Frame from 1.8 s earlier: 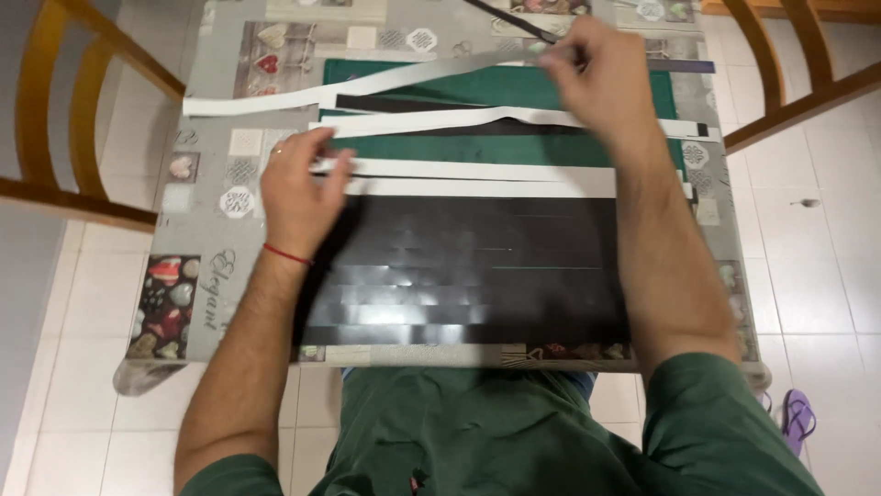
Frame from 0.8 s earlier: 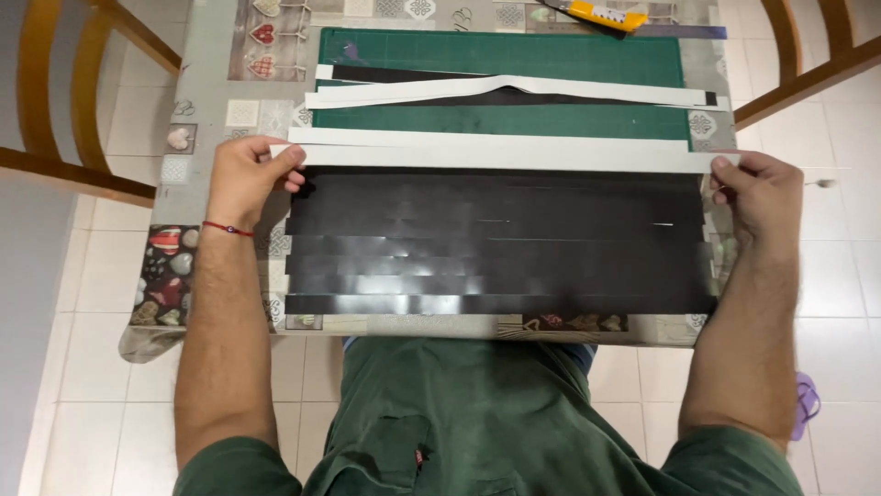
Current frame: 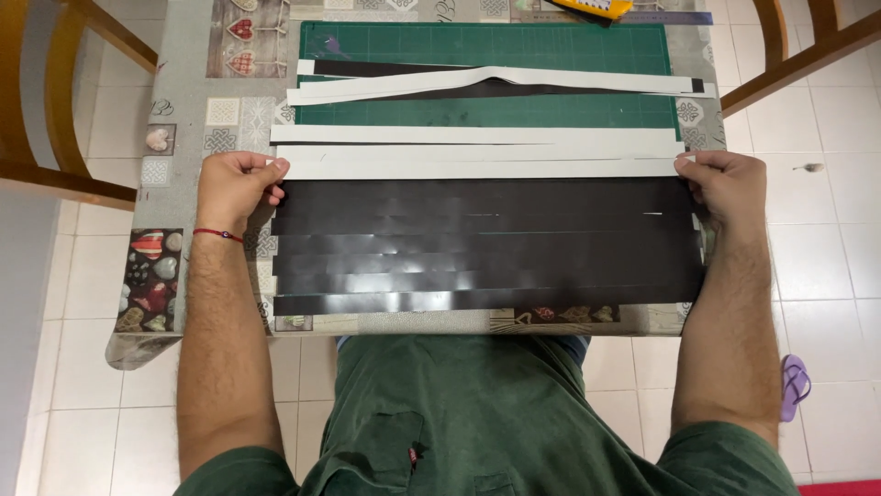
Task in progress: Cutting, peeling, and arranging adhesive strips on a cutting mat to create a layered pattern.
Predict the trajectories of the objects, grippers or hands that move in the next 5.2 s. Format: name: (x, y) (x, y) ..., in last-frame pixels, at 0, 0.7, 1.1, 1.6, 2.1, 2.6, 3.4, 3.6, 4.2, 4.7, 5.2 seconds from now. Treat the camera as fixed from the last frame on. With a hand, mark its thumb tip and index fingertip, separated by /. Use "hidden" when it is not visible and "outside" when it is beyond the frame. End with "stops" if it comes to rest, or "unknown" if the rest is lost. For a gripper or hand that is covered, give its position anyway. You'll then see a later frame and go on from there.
white adhesive strip: (491, 73) (491, 73) (491, 73) (491, 73) (491, 73) (488, 73) (515, 66) (489, 87) (510, 153) (483, 151) (483, 178)
left hand: (286, 161)/(280, 168) (291, 163)/(284, 169) (292, 165)/(285, 171) (280, 166)/(255, 153) (262, 152)/(253, 148) (270, 149)/(262, 144) (454, 169)/(462, 129) (546, 192)/(546, 154) (298, 163)/(297, 160) (260, 149)/(254, 149) (279, 172)/(273, 179)
right hand: (674, 163)/(683, 158) (671, 162)/(681, 159) (670, 162)/(682, 159) (677, 151)/(700, 141) (665, 85)/(693, 80) (684, 74)/(700, 78) (669, 114)/(652, 108) (608, 196)/(601, 198) (783, 148)/(781, 138) (734, 160)/(725, 159) (703, 166)/(710, 157)

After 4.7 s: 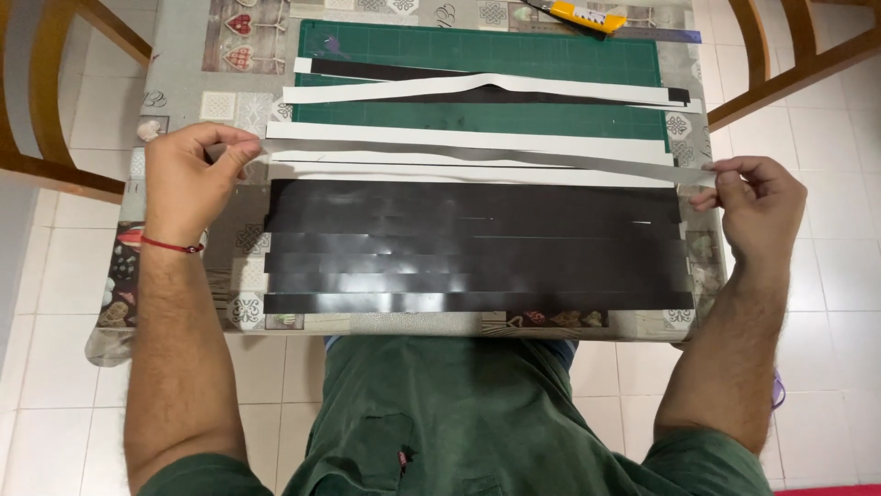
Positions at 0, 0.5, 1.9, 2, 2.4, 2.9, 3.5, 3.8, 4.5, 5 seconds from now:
white adhesive strip: (482, 154) (480, 182) (472, 190) stops
white adhesive strip: (482, 80) (482, 80) (482, 80) (482, 80) (483, 79) (485, 77) (452, 109) (491, 158) (475, 198) (472, 206)
left hand: (260, 143)/(254, 142) (277, 167)/(270, 174) (256, 179)/(252, 167) (259, 175)/(255, 168) (266, 172)/(259, 167) (270, 165)/(264, 159) (489, 204)/(497, 167) (390, 176)/(393, 171) (266, 188)/(264, 196) (283, 194)/(279, 207)
right hand: (723, 172)/(715, 170) (694, 177)/(700, 168) (665, 129)/(669, 126) (667, 104)/(669, 101) (650, 96)/(661, 93) (688, 72)/(685, 71) (588, 234)/(560, 218) (732, 121)/(736, 119) (695, 198)/(700, 194) (679, 200)/(688, 196)

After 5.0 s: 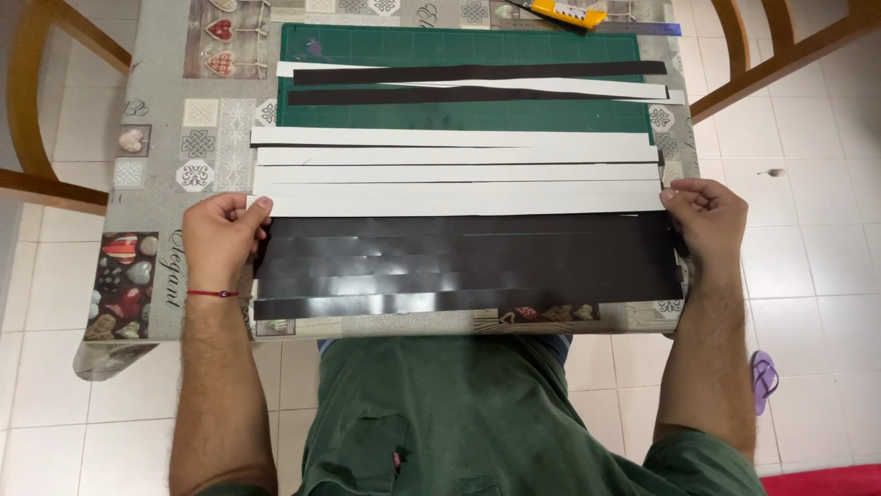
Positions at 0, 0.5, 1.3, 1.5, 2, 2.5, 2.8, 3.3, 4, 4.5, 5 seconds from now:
black-and-white adhesive strip: (478, 72) (478, 72) (478, 72) (478, 72) (478, 72) (474, 63) (469, 48) (402, 151) (449, 175) (448, 209) (452, 220)
left hand: (268, 200)/(265, 212) (267, 200)/(262, 208) (269, 200)/(264, 207) (271, 201)/(264, 208) (259, 195)/(241, 190) (264, 195)/(252, 190) (262, 192)/(251, 185) (448, 219)/(461, 200) (252, 155)/(257, 145) (249, 203)/(241, 200) (255, 210)/(254, 216)
right hand: (662, 192)/(671, 187) (658, 193)/(666, 189) (655, 194)/(663, 190) (652, 195)/(662, 190) (646, 126)/(652, 112) (598, 78)/(593, 72) (610, 54)/(607, 58) (506, 198)/(496, 174) (631, 195)/(635, 187) (664, 209)/(676, 200) (652, 212)/(662, 205)

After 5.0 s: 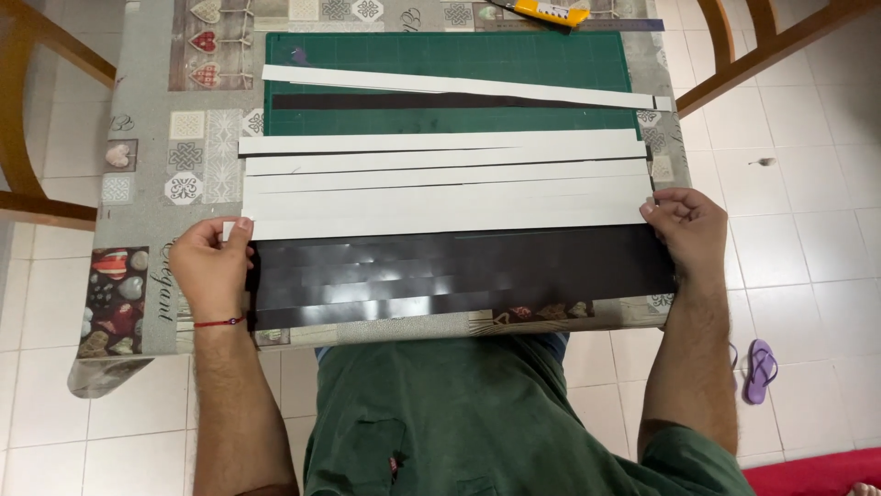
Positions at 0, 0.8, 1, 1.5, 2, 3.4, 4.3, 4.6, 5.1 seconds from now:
black-and-white adhesive strip: (443, 222) (441, 225) (437, 194) stops
white adhesive strip: (461, 85) (461, 85) (461, 85) (464, 78) (470, 78) (465, 204) (449, 221) (448, 221) (448, 214)
panel of glossy black strips: (457, 271) (457, 271) (457, 271) (467, 269) (469, 260) (453, 255) stops
left hand: (246, 219)/(245, 225) (252, 226)/(220, 216) (248, 222)/(222, 212) (453, 317)/(463, 269) (469, 301)/(467, 246) (242, 208)/(251, 196) (255, 216)/(253, 236) (257, 215)/(254, 231) (376, 246)/(362, 202)
right hand: (643, 206)/(653, 198) (640, 210)/(658, 194) (644, 168)/(654, 158) (629, 102)/(645, 87) (664, 76)/(666, 77) (700, 197)/(712, 198) (649, 216)/(657, 205) (647, 216)/(656, 205) (561, 243)/(568, 203)

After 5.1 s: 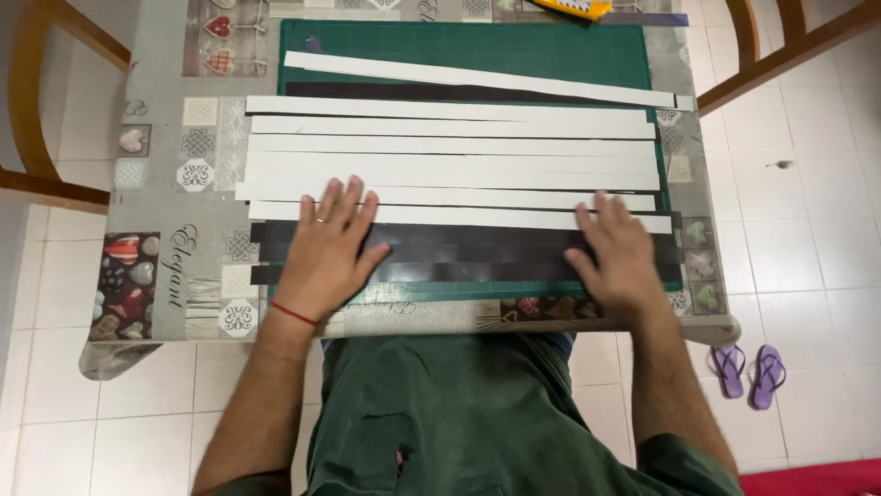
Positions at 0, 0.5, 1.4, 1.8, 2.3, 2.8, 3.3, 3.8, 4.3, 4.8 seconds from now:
white adhesive strip: (482, 79) (482, 79) (486, 68) (483, 63) (475, 114) (480, 190) (461, 226) (457, 231) stops
left hand: (385, 243)/(373, 199) (402, 251)/(376, 200) (395, 246)/(375, 212) (396, 246)/(376, 211) (480, 250)/(455, 189) (359, 215)/(359, 212) (266, 229)/(262, 224) (266, 229)/(262, 226) (254, 223)/(229, 208) (250, 214)/(238, 207)
right hand: (572, 247)/(581, 206) (557, 241)/(565, 196) (648, 84)/(660, 73) (674, 57)/(677, 51) (540, 185)/(560, 176) (717, 163)/(716, 175) (664, 213)/(674, 212) (651, 215)/(662, 214) (656, 211)/(679, 197) (574, 96)/(575, 82)

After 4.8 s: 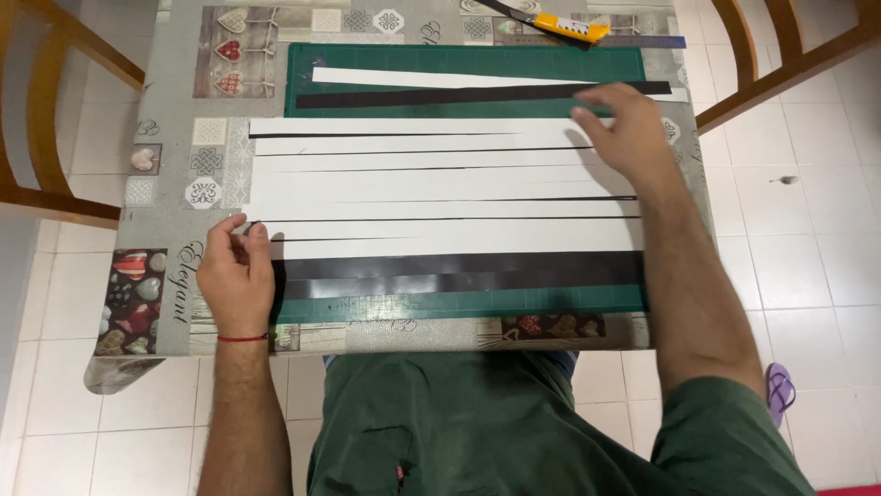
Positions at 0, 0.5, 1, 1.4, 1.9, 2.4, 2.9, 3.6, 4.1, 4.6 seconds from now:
black-and-white adhesive strip: (483, 94) (480, 95) (482, 72) (468, 136) (466, 236) (452, 255) (451, 265) stops
left hand: (256, 226)/(244, 220) (276, 232)/(259, 219) (281, 233)/(265, 219) (350, 235)/(336, 218) (357, 254)/(357, 248) (246, 263)/(238, 259) (267, 267)/(262, 260) (274, 269)/(255, 255) (267, 260)/(240, 247) (284, 252)/(264, 246)
right hand: (576, 112)/(577, 97) (533, 109)/(533, 92) (545, 79)/(542, 84) (502, 142)/(508, 129) (567, 233)/(571, 220) (676, 248)/(675, 238) (663, 250)/(671, 236) (660, 252)/(672, 232) (672, 112)/(681, 100) (637, 107)/(639, 104)

